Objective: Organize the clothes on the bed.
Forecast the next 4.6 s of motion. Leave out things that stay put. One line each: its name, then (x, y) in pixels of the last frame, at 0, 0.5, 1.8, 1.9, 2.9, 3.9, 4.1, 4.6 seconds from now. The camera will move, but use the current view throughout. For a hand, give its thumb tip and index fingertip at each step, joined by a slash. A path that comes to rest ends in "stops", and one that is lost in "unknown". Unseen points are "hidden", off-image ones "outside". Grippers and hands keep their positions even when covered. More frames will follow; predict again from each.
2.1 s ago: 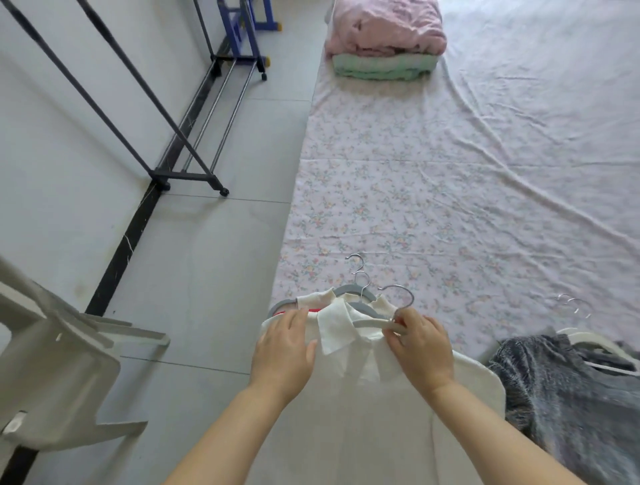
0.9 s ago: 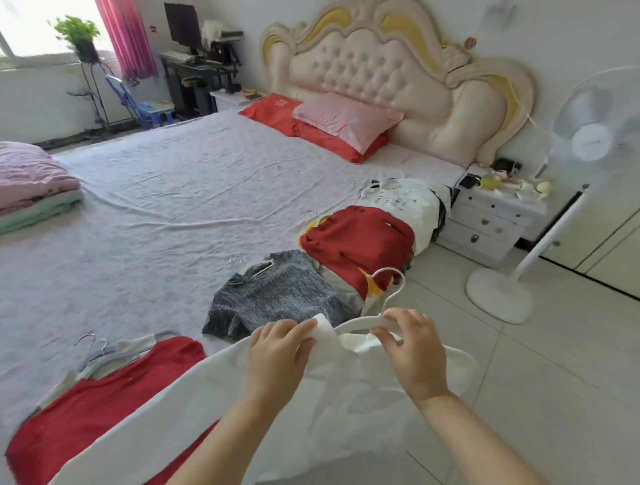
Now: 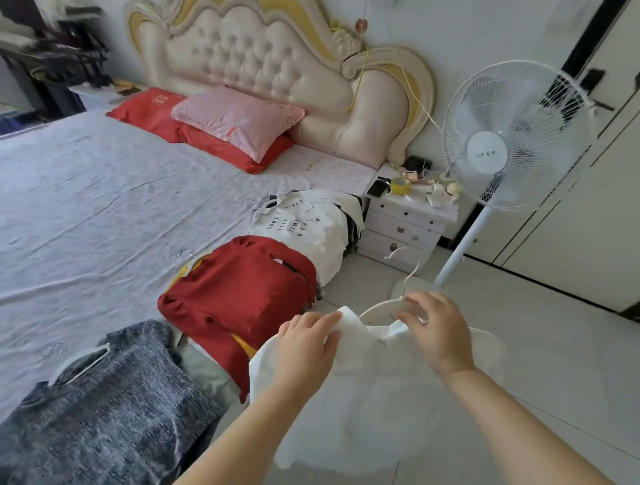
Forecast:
white collared shirt on hanger: (370, 400) (377, 293) (314, 215) (310, 217) (302, 230) stops
left hand: (334, 326)/(338, 304) (354, 222)/(354, 212) (280, 171)/(272, 167) (274, 174)/(265, 171) (264, 189)/(252, 188) (245, 328)/(220, 343) (222, 385)/(190, 408) outside
right hand: (398, 312)/(402, 298) (392, 212)/(395, 204) (291, 158)/(288, 156) (284, 162)/(281, 160) (273, 185)/(267, 184) (244, 290)/(221, 294) (218, 329)/(196, 338) outside

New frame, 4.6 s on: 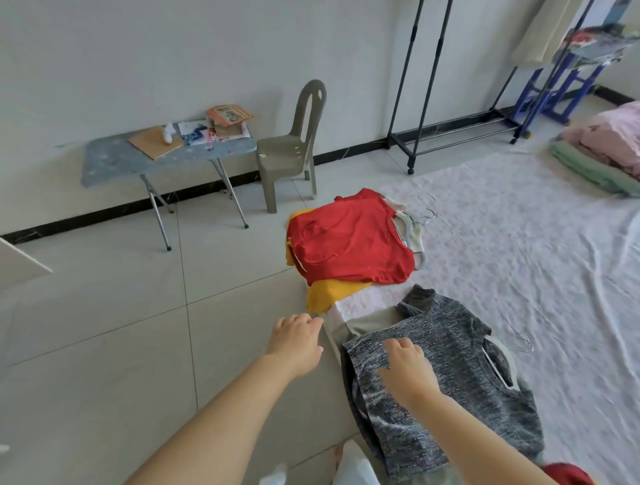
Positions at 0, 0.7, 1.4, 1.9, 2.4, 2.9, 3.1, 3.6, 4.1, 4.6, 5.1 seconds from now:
red T-shirt on hanger: (348, 240) (348, 240) (348, 240) (352, 258) (354, 245) (346, 220) (340, 227) (301, 282) (237, 420) (307, 448) (401, 381)
left hand: (322, 339)/(321, 311) (303, 212)/(311, 201) (352, 191)/(360, 185) (367, 206)/(375, 202) (379, 194)/(389, 189) (380, 170)/(391, 170) (373, 175)/(383, 173) (345, 220)/(354, 227) (274, 356)/(287, 363) (345, 378)/(360, 383) (432, 306)/(445, 303)
right hand: (379, 360)/(383, 338) (336, 245)/(350, 238) (382, 220)/(392, 219) (404, 230)/(413, 230) (404, 221)/(411, 219) (386, 197)/(398, 188) (376, 198)/(393, 187) (314, 269)/(336, 261) (207, 453)/(228, 466) outside (475, 386)/(502, 371)

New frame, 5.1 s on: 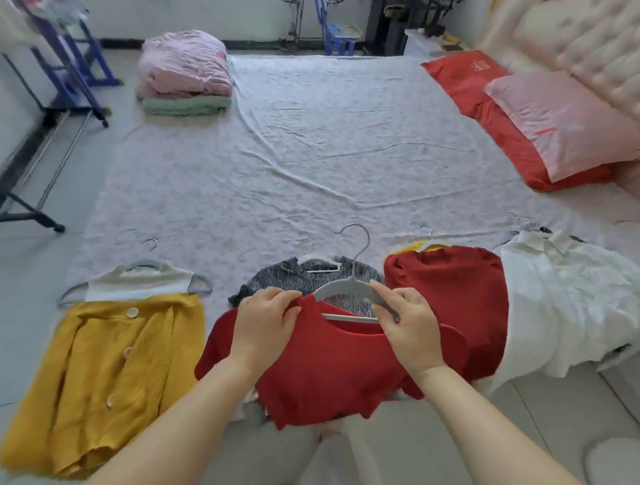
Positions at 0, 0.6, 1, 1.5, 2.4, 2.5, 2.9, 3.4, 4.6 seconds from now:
red T-shirt on hanger: (335, 365) (320, 307) (321, 318) (306, 297) stops
yellow cardigan with white top on hanger: (120, 365) (120, 365) (120, 365) (120, 365) (120, 365) (120, 365) (161, 355) (149, 348) (194, 461)
left hand: (295, 310)/(297, 296) (286, 247)/(285, 243) (286, 262)/(281, 251) (242, 265)/(237, 255) (80, 303)/(81, 288) (85, 301)/(86, 287) (103, 301)/(101, 287) (94, 288)/(92, 272) (143, 418)/(156, 398)
right hand: (376, 310)/(372, 283) (330, 243)/(324, 231) (325, 261)/(323, 249) (286, 262)/(284, 248) (140, 285)/(148, 272) (139, 280)/(148, 267) (149, 266)/(154, 263) (141, 256)/(143, 251) (213, 452)/(207, 438)

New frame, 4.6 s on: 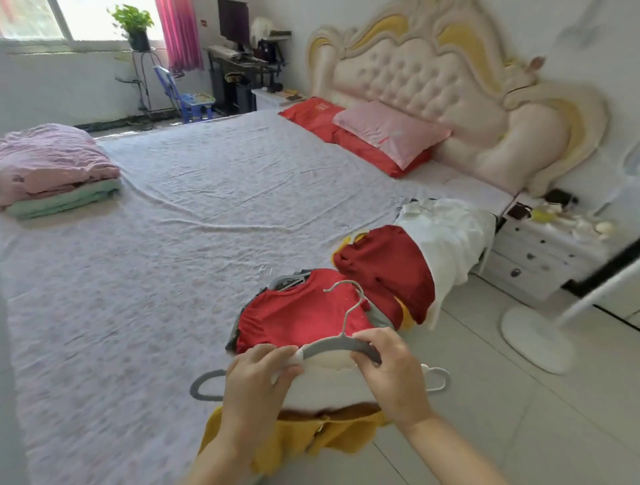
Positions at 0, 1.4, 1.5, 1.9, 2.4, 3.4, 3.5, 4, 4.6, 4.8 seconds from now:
yellow cardigan with white top on hanger: (315, 420) (481, 246) (477, 237) (451, 218) (409, 225) (393, 255) (395, 251) (390, 254) stops
left hand: (298, 368)/(296, 355) (472, 209)/(458, 205) (462, 201)/(450, 198) (425, 184)/(418, 183) (377, 197)/(373, 193) (358, 233)/(347, 229) (359, 227)/(349, 224) (374, 211)/(362, 206) (328, 245)/(312, 239) (299, 267)/(284, 259)
right hand: (352, 357)/(351, 340) (490, 205)/(489, 194) (478, 195)/(478, 185) (437, 174)/(435, 167) (389, 186)/(386, 181) (374, 225)/(369, 222) (376, 222)/(370, 219) (390, 208)/(382, 205) (344, 237)/(336, 233) (317, 257)/(311, 251)

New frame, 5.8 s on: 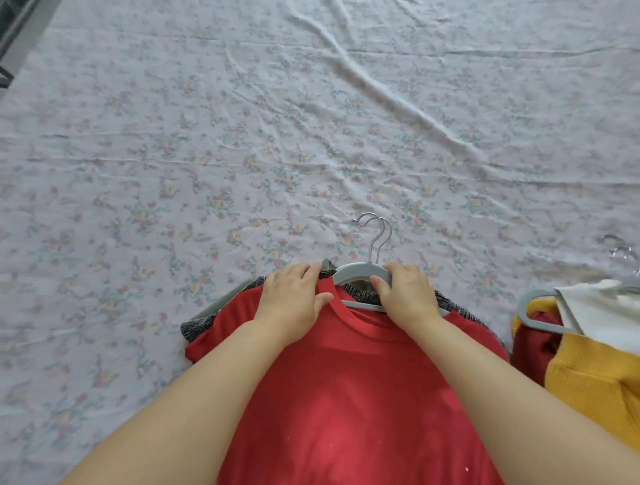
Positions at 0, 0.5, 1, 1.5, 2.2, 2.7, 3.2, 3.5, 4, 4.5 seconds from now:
red T-shirt on hanger: (350, 395) (349, 439) hidden hidden hidden outside outside outside stops
gray knit top and olive garment on hangers: (220, 310) (213, 321) outside hidden hidden outside outside outside stops
left hand: (330, 285)/(320, 252) (320, 308)/(311, 273) outside unknown
right hand: (373, 273)/(381, 269) (384, 308)/(387, 299) outside unknown

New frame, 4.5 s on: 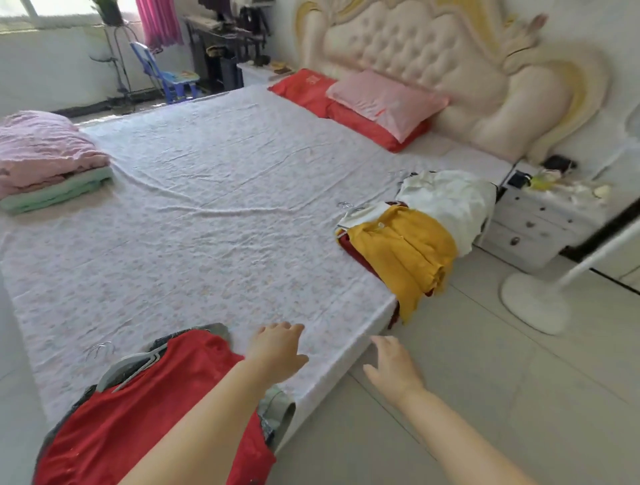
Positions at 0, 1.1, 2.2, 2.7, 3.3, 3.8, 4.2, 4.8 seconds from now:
white collared shirt on hanger: (450, 203) (450, 203) (450, 203) (450, 203) (429, 216) (428, 216) (429, 218) (444, 183)
white printed top and dark plaid garment on hangers: hidden hidden (429, 174) (429, 174) (429, 174) (427, 172) (429, 173) (456, 138)
left hand: (309, 350)/(303, 320) (527, 244)/(517, 238) (487, 164)/(475, 161) (442, 153)/(432, 152) (409, 181)/(399, 179) (404, 183)/(392, 178) (404, 187)/(390, 182) (424, 152)/(419, 152)
right hand: (363, 358)/(371, 331) (576, 256)/(575, 246) (511, 165)/(503, 164) (456, 151)/(450, 152) (410, 179)/(408, 178) (404, 177)/(405, 174) (406, 179)/(405, 177) (434, 139)/(431, 135)

